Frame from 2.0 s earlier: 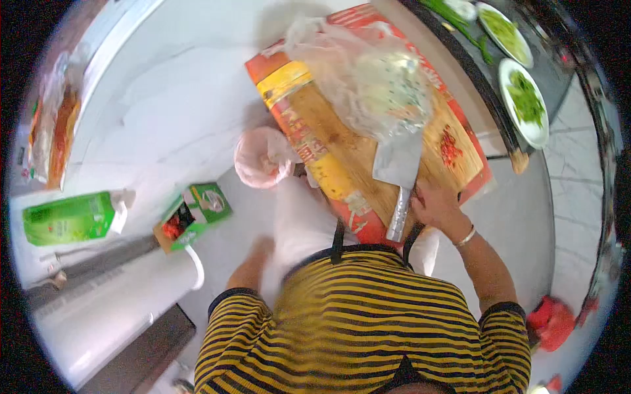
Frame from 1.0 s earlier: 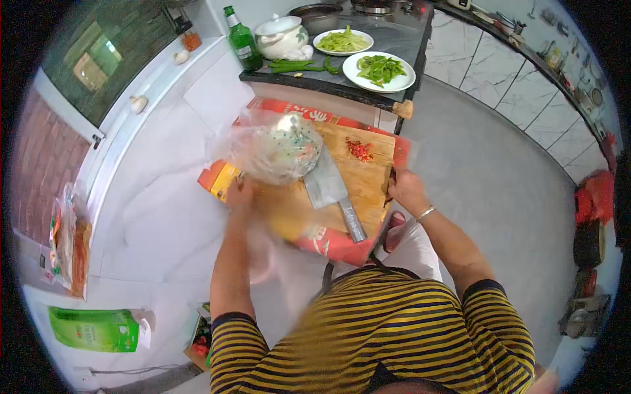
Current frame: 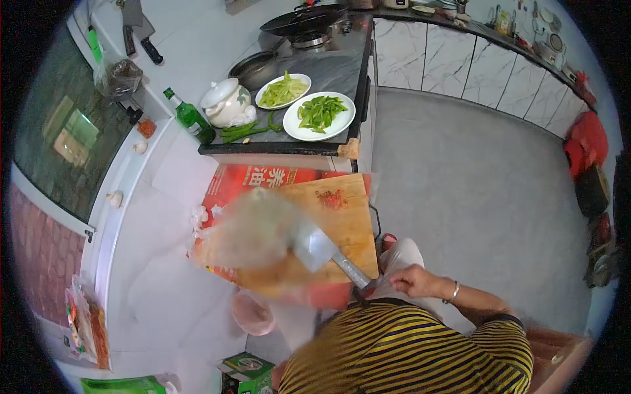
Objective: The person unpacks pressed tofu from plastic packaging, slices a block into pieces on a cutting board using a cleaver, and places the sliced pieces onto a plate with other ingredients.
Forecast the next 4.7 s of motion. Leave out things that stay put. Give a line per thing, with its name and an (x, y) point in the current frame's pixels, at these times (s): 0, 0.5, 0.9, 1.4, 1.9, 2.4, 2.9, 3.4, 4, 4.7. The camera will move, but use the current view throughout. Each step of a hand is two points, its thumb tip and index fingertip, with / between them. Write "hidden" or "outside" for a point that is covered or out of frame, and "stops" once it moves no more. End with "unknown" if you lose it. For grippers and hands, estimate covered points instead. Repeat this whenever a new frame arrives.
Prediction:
clear plastic bag with green print: (252, 231) (252, 231) (252, 231) (252, 231) (252, 231) (252, 231) (252, 231) (248, 231) (280, 237) (284, 235)
left hand: (297, 356)/(298, 353) (311, 317)/(311, 314) (319, 305)/(319, 302) (319, 315)/(319, 311) (309, 334)/(309, 330) (307, 346)/(307, 343) (313, 367)/(314, 363) (227, 289)/(203, 278) (264, 294)/(263, 288) (250, 254)/(247, 247)
right hand: (395, 287)/(393, 285) (409, 313)/(406, 310) (406, 320)/(400, 312) (407, 321)/(401, 312) (403, 316)/(400, 311) (404, 316)/(401, 312) (386, 278)/(383, 277) (243, 244)/(231, 227) (291, 267)/(284, 266) (304, 263)/(296, 253)

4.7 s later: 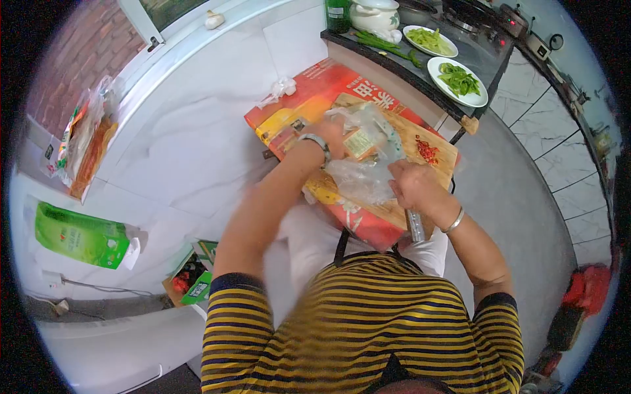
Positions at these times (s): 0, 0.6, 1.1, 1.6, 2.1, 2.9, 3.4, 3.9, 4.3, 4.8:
sealed pack of brown pressed tofu: (359, 145) (368, 145) (366, 139) (367, 157) (366, 162) (268, 113) (290, 128) stops
sealed pack of brown pressed tofu with green top strip: hidden hidden hidden hidden hidden (356, 150) (356, 150) (361, 163) (360, 156) (365, 157)
left hand: (340, 146)/(338, 138) (367, 162)/(359, 147) (366, 161)/(354, 148) (356, 162)/(349, 154) (358, 175)/(357, 167) (271, 119)/(272, 112) (286, 139)/(281, 135) (353, 172)/(357, 160) (359, 156)/(362, 145) (362, 161)/(366, 151)
right hand: (395, 185)/(392, 171) (392, 201)/(392, 199) (405, 204)/(402, 197) (408, 200)/(406, 194) (401, 196)/(397, 180) (412, 181)/(407, 169) (407, 203)/(402, 193) (410, 204)/(406, 195) (417, 205)/(415, 199) (424, 194)/(423, 187)

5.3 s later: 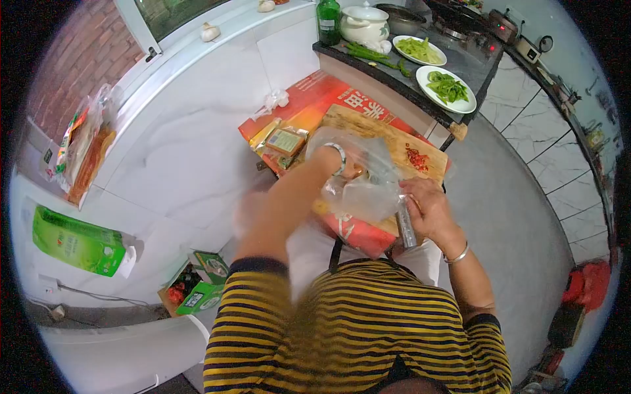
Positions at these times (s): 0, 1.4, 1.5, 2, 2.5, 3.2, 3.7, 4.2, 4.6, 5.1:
clear plastic bag with green print: (360, 177) (342, 189) (340, 200) (345, 214) (337, 185) (303, 177) (257, 228) (233, 210) (231, 232) (244, 232)
sealed pack of brown pressed tofu with green top strip: (351, 170) (284, 135) (289, 133) (300, 123) stops
left hand: (354, 173)/(362, 162) (277, 124)/(280, 124) (279, 119)/(279, 121) (326, 153)/(328, 146) (318, 181)/(329, 168) (251, 202)/(255, 186) (261, 250)/(263, 227) (232, 236)/(231, 226) (240, 238)/(244, 226) (232, 243)/(234, 235)
right hand: (409, 200)/(408, 191) (395, 175)/(397, 176) (394, 178)/(397, 179) (392, 179)/(394, 181) (385, 167)/(377, 150) (363, 133)/(351, 128) (266, 167)/(256, 169) (256, 164)/(250, 163) (247, 242)/(217, 235) (267, 227)/(262, 219)

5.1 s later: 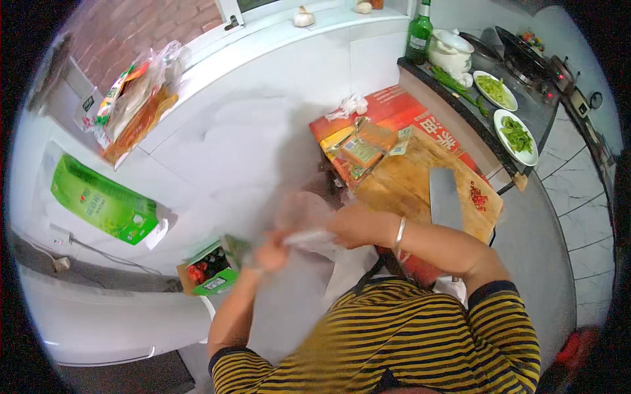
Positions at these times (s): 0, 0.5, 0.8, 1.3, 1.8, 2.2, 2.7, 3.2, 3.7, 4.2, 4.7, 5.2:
clear plastic bag with green print: (308, 237) (301, 210) (341, 211) (322, 242) (323, 215) (320, 238) (315, 226) (330, 230) (311, 235) (329, 253) (330, 244) (329, 232)
left hand: (290, 245)/(292, 237) (265, 246)/(271, 235) (302, 251)/(311, 240) (303, 260)/(310, 243) (321, 256)/(323, 240) (297, 246)/(301, 237) (284, 236)/(282, 221) (321, 234)/(320, 223) (308, 228)/(314, 222) (338, 253)/(343, 245) (334, 241)/(337, 238) (325, 236)/(326, 223)
right hand: (337, 239)/(333, 229) (337, 186)/(337, 172) (308, 263)/(287, 244) (359, 232)/(357, 224) (337, 212)/(321, 186) (344, 255)/(329, 228) (359, 245)/(349, 248) (339, 264)/(330, 248) (339, 265)/(324, 249) (348, 254)/(338, 244) (342, 262)/(338, 243) (345, 237)/(339, 221)

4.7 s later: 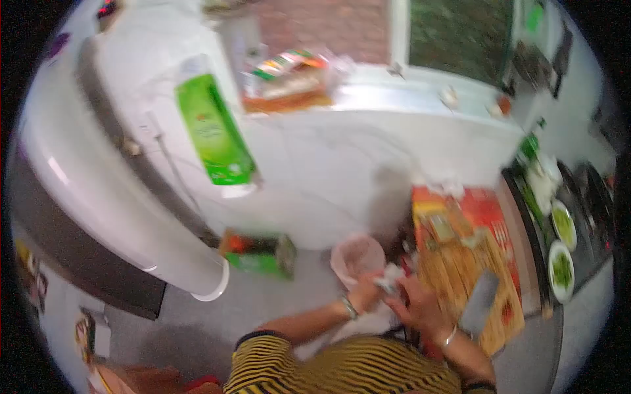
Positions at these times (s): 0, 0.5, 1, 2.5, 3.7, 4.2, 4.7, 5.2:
clear plastic bag with green print: (388, 282) (393, 272) (401, 296) (416, 265) (416, 273) hidden hidden hidden
sealed pack of brown pressed tofu with green top strip: (461, 224) (461, 224) (461, 224) (461, 224) (461, 224) (461, 224) (461, 224) (484, 219)
left hand: (388, 284)/(391, 282) (388, 274)/(394, 265) (395, 300)/(398, 301) (418, 274)/(420, 270) (417, 267)/(413, 266) (419, 261)/(421, 260) (457, 252)/(458, 234) (479, 210)/(480, 208)
right hand: (394, 297)/(400, 281) (403, 282)/(405, 269) (407, 285)/(409, 285) (446, 337)/(447, 334) (456, 347)/(456, 346) (459, 357)/(460, 354) (464, 356)/(477, 346) (466, 346)/(486, 335)

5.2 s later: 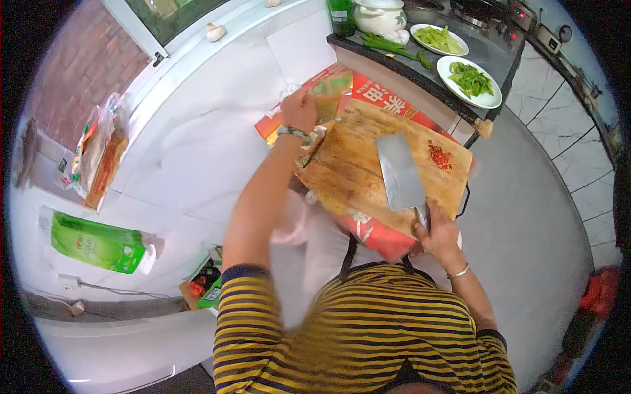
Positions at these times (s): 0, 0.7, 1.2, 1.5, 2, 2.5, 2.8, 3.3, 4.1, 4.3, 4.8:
steel cleaver: (400, 173) (410, 178) (411, 175) (410, 175) (411, 176) (416, 169) (435, 150) (392, 156) (390, 159) (392, 161) (401, 165)
sealed pack of brown pressed tofu with green top strip: (326, 98) (371, 166) (387, 188) (379, 184) (380, 185) (382, 178) (370, 170) (363, 158) (373, 156) (375, 156) (380, 152)
left hand: (311, 96)/(312, 93) (364, 146)/(366, 139) (379, 168)/(380, 149) (372, 188)/(364, 161) (366, 212)/(367, 180) (385, 197)/(381, 167) (360, 181)/(369, 164) (362, 164)/(358, 153) (370, 159)/(363, 151) (373, 158)/(367, 151) (378, 160)/(375, 150)
right hand: (419, 224)/(431, 199) (424, 211)/(429, 197) (422, 212)/(430, 195) (424, 212)/(431, 202) (424, 212)/(431, 200) (426, 212)/(434, 201) (443, 214)/(454, 199) (420, 209)/(425, 203) (420, 220)/(421, 202) (421, 216)/(423, 202) (432, 227)/(434, 210)

